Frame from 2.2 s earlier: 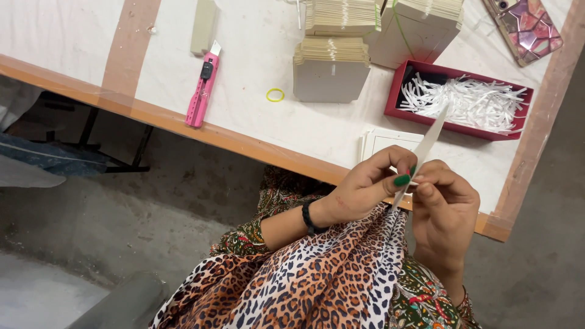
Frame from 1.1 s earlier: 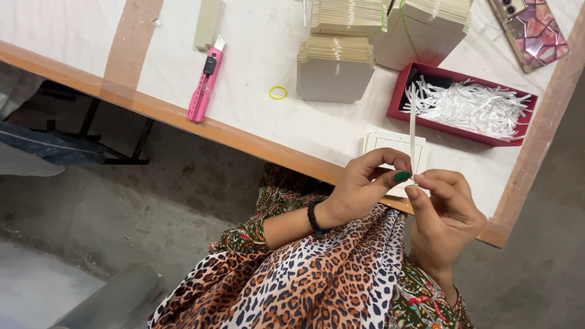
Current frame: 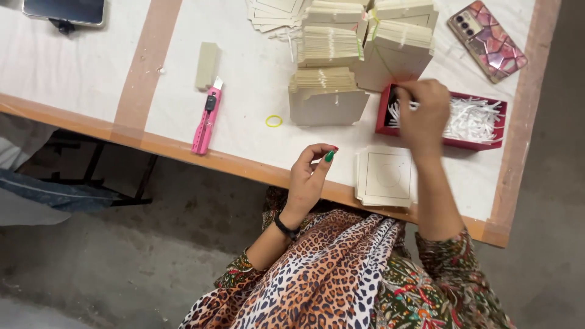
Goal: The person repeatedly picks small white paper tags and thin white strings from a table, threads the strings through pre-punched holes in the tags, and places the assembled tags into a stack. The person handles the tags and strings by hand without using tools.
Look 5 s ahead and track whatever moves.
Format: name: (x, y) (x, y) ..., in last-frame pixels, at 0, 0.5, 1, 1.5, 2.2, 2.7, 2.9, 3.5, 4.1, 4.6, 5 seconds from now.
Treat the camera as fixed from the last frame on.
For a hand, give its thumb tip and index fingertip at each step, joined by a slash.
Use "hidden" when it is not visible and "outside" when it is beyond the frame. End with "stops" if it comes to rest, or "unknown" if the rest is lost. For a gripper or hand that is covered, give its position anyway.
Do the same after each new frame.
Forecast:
cream square paper tag: (388, 176) (388, 176) (388, 176) (388, 176) (388, 176) (368, 174) (373, 180) (391, 163) (422, 161) (437, 160) (405, 133)
thin white string: (413, 105) (419, 102) (405, 170) (409, 169) (401, 171) (404, 174) (406, 175) (410, 178) (415, 178) (420, 178) (424, 178)
left hand: (330, 157)/(333, 150) (337, 151)/(340, 144) (398, 183)/(409, 177) (396, 175)/(402, 164) (392, 167)/(392, 159) (376, 162)/(380, 139) (394, 170)/(400, 144) (392, 181)/(401, 168) (391, 178)/(399, 156) (394, 185)/(412, 176) (396, 203)/(412, 182)
right hand: (399, 91)/(403, 85) (407, 99)/(410, 95) (416, 163)/(413, 159) (408, 173)/(412, 163) (401, 172)/(403, 170) (397, 159)/(398, 153) (403, 162)/(404, 158) (411, 176)/(414, 175) (430, 180)/(430, 181) (434, 181)/(432, 186) (430, 184)/(426, 176)

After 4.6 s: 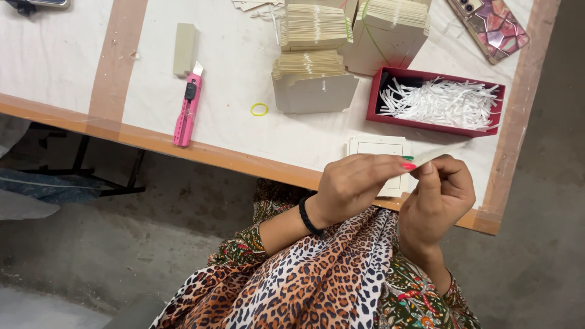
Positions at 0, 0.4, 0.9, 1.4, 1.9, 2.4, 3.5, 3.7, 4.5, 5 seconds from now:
cream square paper tag: (318, 95) (318, 95) (318, 95) (318, 95) (318, 95) (316, 136) hidden hidden hidden hidden
cream square paper tag: (426, 158) (401, 125) (382, 123) (398, 153) (382, 137) (406, 140) (312, 88) (315, 91) (315, 92) (311, 95)
thin white string: (411, 163) (415, 163) (403, 172) (393, 164) (392, 167) hidden hidden (316, 78) stops
left hand: (386, 172)/(404, 163) (388, 191)/(404, 169) (394, 162)/(386, 153) (383, 163)/(386, 155) (386, 164)/(381, 158) (357, 169)/(350, 150) (302, 91)/(261, 63) (299, 89)/(284, 72) (303, 91)/(266, 61) (299, 97)/(271, 74)
right hand: (428, 166)/(426, 170) (423, 169)/(419, 160) (398, 169)/(400, 165) (409, 165)/(406, 162) (393, 174)/(403, 162) (445, 154)/(447, 157) (327, 79)/(363, 38) (332, 90)/(364, 46) (339, 100)/(366, 53) (401, 86)/(402, 80)

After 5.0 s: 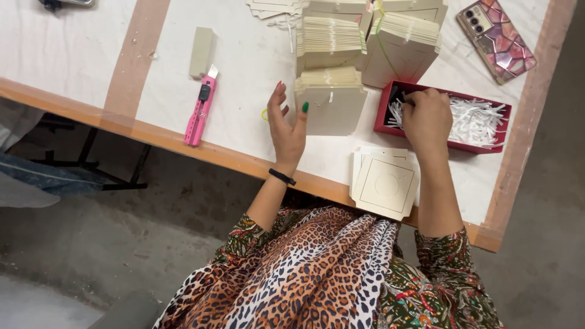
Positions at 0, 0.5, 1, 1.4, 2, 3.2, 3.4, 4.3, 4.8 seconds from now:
thin white string: hidden (420, 106) (413, 99) (395, 139) (423, 134) (398, 154) stops
left hand: (309, 108)/(282, 85) (345, 128)/(340, 110) (343, 132)/(342, 116) (381, 147)/(401, 143) (395, 140)/(402, 136) (391, 169)/(395, 160) (395, 164)/(400, 141) (389, 160)/(396, 150) (388, 158)/(397, 146)
right hand: (407, 104)/(408, 98) (408, 100)/(411, 100) (415, 97)/(417, 99) (414, 134)/(409, 136) (434, 113)/(432, 111) (403, 157)/(403, 153) (400, 161)/(403, 157) (394, 159)/(396, 153) (392, 158)/(395, 150)

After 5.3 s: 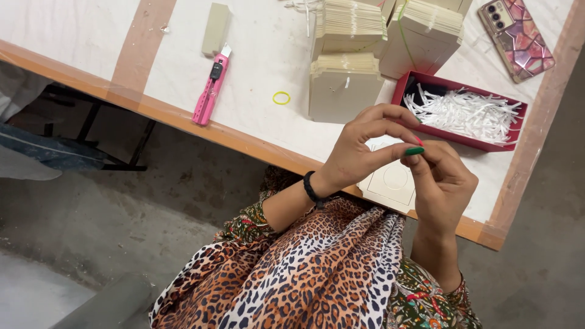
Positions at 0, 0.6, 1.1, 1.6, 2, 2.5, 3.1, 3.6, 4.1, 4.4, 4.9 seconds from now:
cream square paper tag: (393, 179) (393, 179) (391, 179) (397, 170) (410, 156) (420, 152) (433, 165) (432, 162) (439, 166) (442, 167) (428, 139)
thin white string: (417, 149) (414, 153) hidden hidden hidden (443, 159) (431, 164) hidden hidden hidden hidden
left hand: (411, 153)/(415, 142) (399, 138)/(399, 105) (407, 163)/(417, 136) (409, 156)/(415, 136) (408, 141)/(403, 132) (402, 130)/(394, 124) (417, 166)/(423, 153) (415, 168)/(425, 158) (413, 167)/(423, 154) (415, 170)/(425, 157) (411, 182)/(432, 178)
right hand: (411, 153)/(410, 146) (416, 155)/(418, 155) (415, 161)/(419, 154) (427, 146)/(431, 144) (443, 147)/(445, 150) (445, 163)/(451, 161) (431, 167)/(437, 168) (423, 173)/(432, 165) (449, 169)/(451, 172) (450, 168)/(454, 168) (455, 175)/(454, 166)

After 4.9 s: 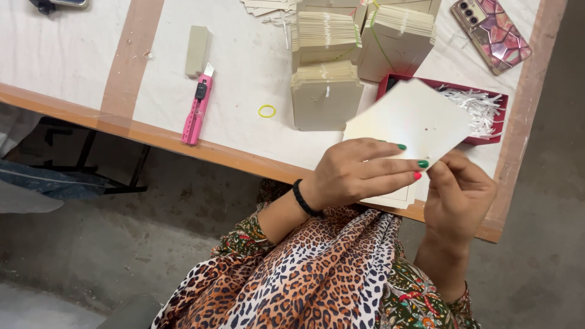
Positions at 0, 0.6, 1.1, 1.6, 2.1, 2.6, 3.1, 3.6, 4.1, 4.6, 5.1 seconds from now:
cream square paper tag: (409, 131) (401, 120) (414, 135) (416, 139) (413, 138) (387, 126) (379, 122) (326, 114) (326, 108) stops
thin white string: hidden hidden (413, 157) (408, 156) (407, 159) (405, 163) (395, 158) (358, 122) (330, 94) stops
thin white string: hidden hidden hidden hidden hidden hidden hidden hidden (413, 109) (427, 112) (385, 152)
left hand: (395, 175)/(415, 169) (411, 161)/(408, 145) (397, 150)/(394, 140) (398, 153)/(395, 146) (401, 155)/(402, 149) (392, 157)/(388, 151) (382, 154)/(380, 150) (310, 128)/(298, 104) (315, 124)/(288, 99) (306, 121)/(290, 106) (376, 159)/(383, 147)
right hand: (440, 165)/(440, 156) (421, 165)/(419, 158) (418, 167)/(416, 155) (423, 156)/(416, 153) (420, 157)/(411, 156) (400, 167)/(411, 158) (394, 164)/(405, 156) (342, 100)/(347, 94) (409, 109)/(413, 101) (416, 111)/(419, 108) (409, 144)/(401, 140)

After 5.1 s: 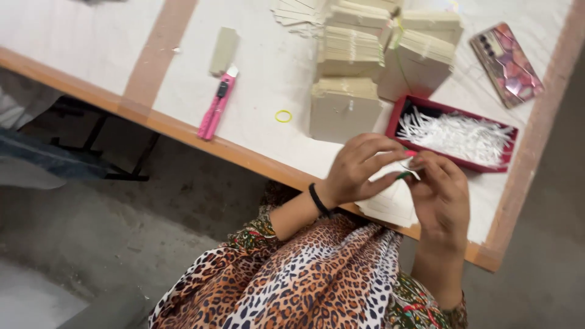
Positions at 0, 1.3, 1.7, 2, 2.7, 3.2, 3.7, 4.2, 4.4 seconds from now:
cream square paper tag: (386, 183) (386, 183) (386, 183) (386, 183) (391, 171) (394, 175) (410, 176) (434, 178) (432, 170)
thin white string: (410, 168) (410, 177) (415, 175) (416, 172) (421, 161) hidden hidden hidden hidden
left hand: (403, 172)/(413, 160) (399, 186)/(410, 182) (408, 182)/(418, 169) (406, 171)/(413, 166) (382, 169)/(368, 140) (389, 182)/(384, 143) (402, 192)/(406, 155) (411, 202)/(417, 187) (412, 193)/(413, 182)
right hand: (432, 163)/(425, 159) (419, 176)/(415, 171) (414, 178)/(419, 173) (405, 185)/(415, 168) (423, 164)/(423, 168) (416, 169)/(412, 172) unknown

